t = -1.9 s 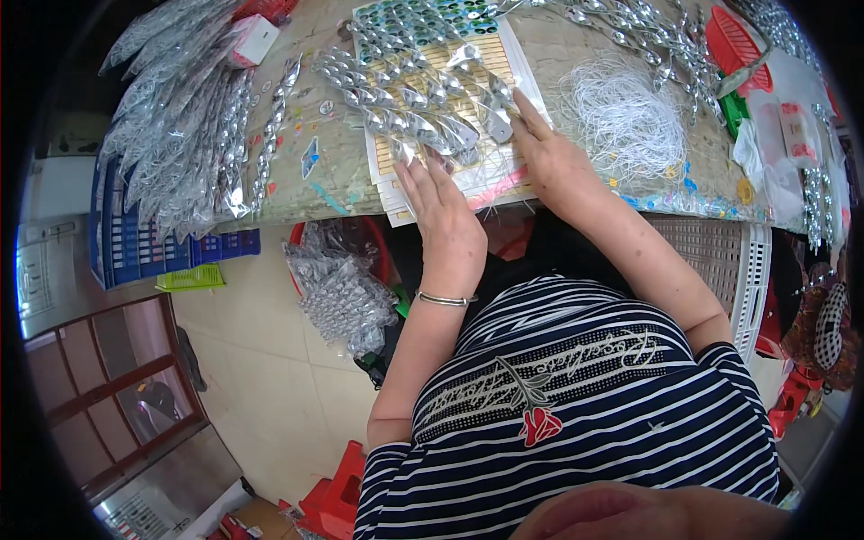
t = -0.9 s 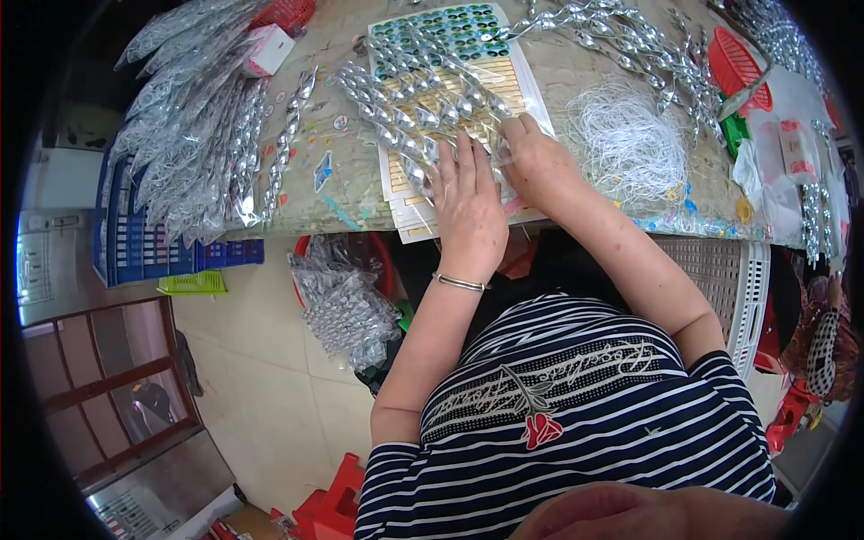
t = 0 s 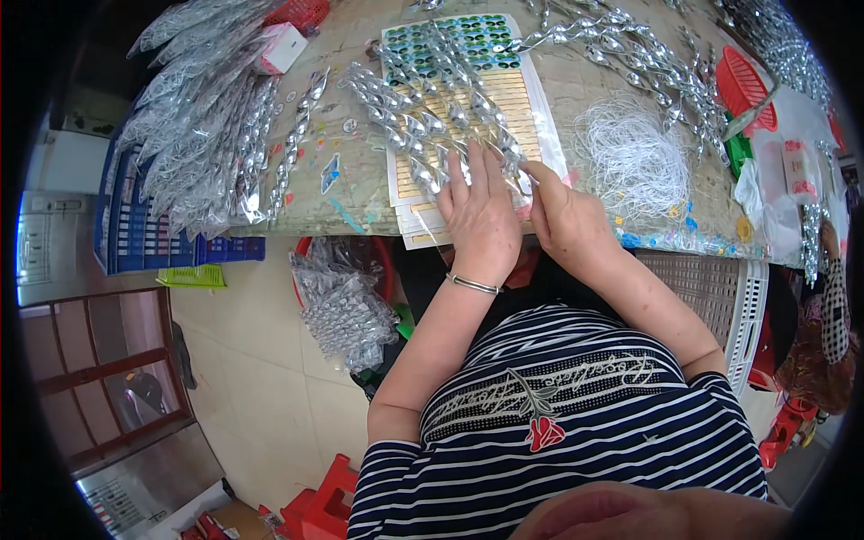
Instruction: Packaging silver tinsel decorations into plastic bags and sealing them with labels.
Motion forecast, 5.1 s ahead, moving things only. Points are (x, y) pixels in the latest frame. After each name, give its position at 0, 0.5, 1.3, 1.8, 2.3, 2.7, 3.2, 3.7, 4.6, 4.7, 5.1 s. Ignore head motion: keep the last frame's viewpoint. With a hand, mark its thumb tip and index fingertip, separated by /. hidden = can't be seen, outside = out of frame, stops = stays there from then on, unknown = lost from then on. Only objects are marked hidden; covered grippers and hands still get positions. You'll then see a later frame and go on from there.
left hand: (503, 196)/(487, 153) (501, 197)/(485, 154) (492, 200)/(475, 156) (495, 200)/(476, 158) (496, 213)/(468, 162) (486, 206)/(478, 161) (481, 208)/(470, 167) (479, 207)/(468, 171) (474, 215)/(461, 175) (475, 215)/(462, 176) (482, 213)/(467, 177)
right hand: (534, 199)/(528, 166) (536, 200)/(531, 167) (514, 172)/(505, 140) (515, 186)/(508, 153) (507, 173)/(498, 143) (494, 161)/(496, 154) (494, 154)/(491, 143) (490, 163)/(492, 158) (483, 165)/(476, 149) (478, 159)/(477, 147) (475, 155)/(481, 147)

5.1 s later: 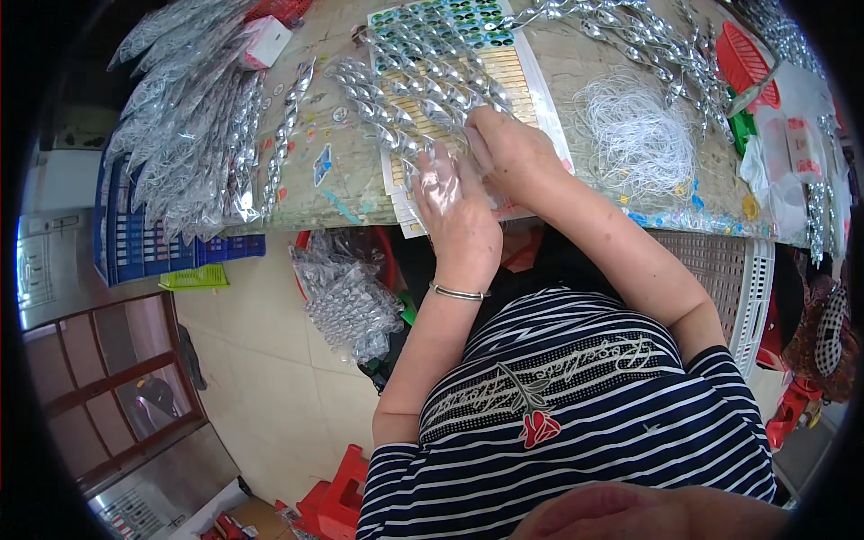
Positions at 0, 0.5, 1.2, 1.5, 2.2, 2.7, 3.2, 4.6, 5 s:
clear plastic bag of silver spirals: (425, 97) (430, 99) (437, 109) (441, 105) (441, 109) (441, 107) (440, 105) (431, 107) (426, 103)
left hand: (481, 196)/(464, 160) (475, 200)/(457, 158) (446, 243)/(428, 230) (440, 244)/(411, 228) (547, 210)/(546, 176) (530, 174)/(526, 148) (532, 174)/(529, 147) (431, 240)/(399, 216) (431, 240)/(407, 221)
right hand: (471, 137)/(477, 128) (469, 163)/(459, 141) (471, 215)/(455, 197) (480, 236)/(465, 219) (562, 164)/(560, 133) (561, 166)/(551, 140) (555, 171)/(548, 148) (457, 241)/(431, 225) (440, 227)/(413, 197)

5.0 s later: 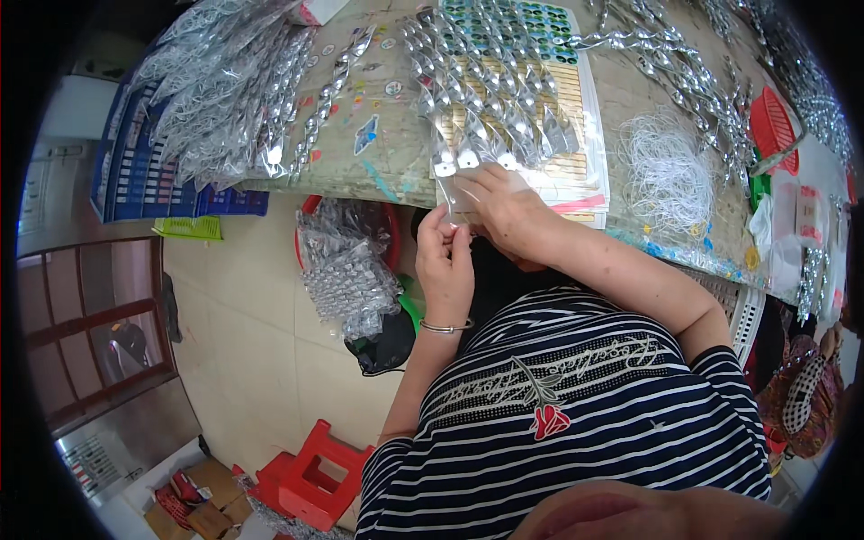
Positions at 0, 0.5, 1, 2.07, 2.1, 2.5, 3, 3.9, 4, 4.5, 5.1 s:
clear plastic bag of silver spirals: (489, 97) (491, 97) (482, 100) (493, 79) (491, 80) (503, 72) (502, 75) (480, 66) (498, 58) (487, 67) (497, 54)
left hand: (464, 230)/(444, 206) (455, 181)/(424, 165) (448, 136)/(435, 129) (444, 152)/(433, 129) (443, 155)/(433, 133) (442, 178)/(438, 164) (436, 176)/(435, 160) (445, 182)/(444, 162) (447, 182)/(442, 160) (448, 163)/(435, 131) (523, 131)/(517, 85)
right hand: (477, 219)/(458, 185) (556, 133)/(562, 100) (531, 103)/(543, 85) (602, 70)/(595, 46) (609, 69)/(604, 47) (608, 35)/(598, 17) outside outside outside outside outside

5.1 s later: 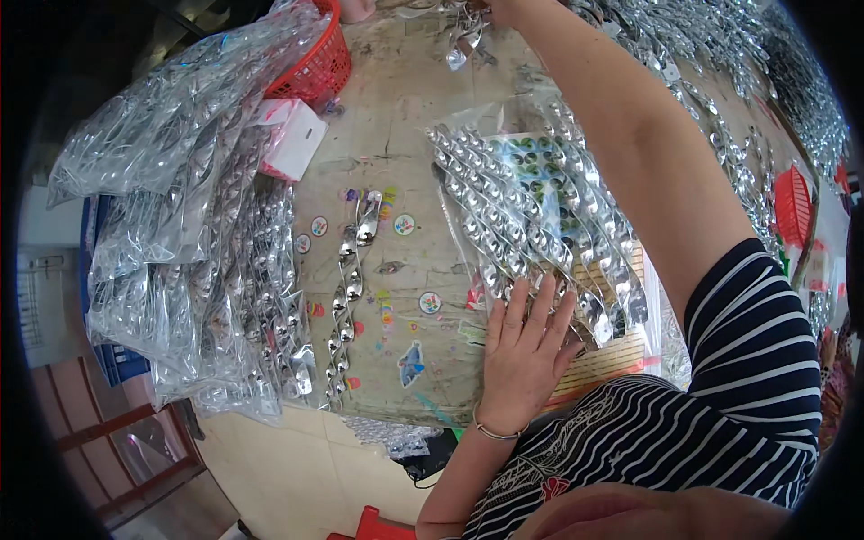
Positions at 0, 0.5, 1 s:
bunch of loose silver spirals: (468, 30) (547, 15) (691, 128)
left hand: (577, 343)/(571, 292) (568, 337)/(560, 293) (559, 323)/(552, 281)
right hand: outside (565, 27)/(564, 25) (703, 181)/(700, 126)

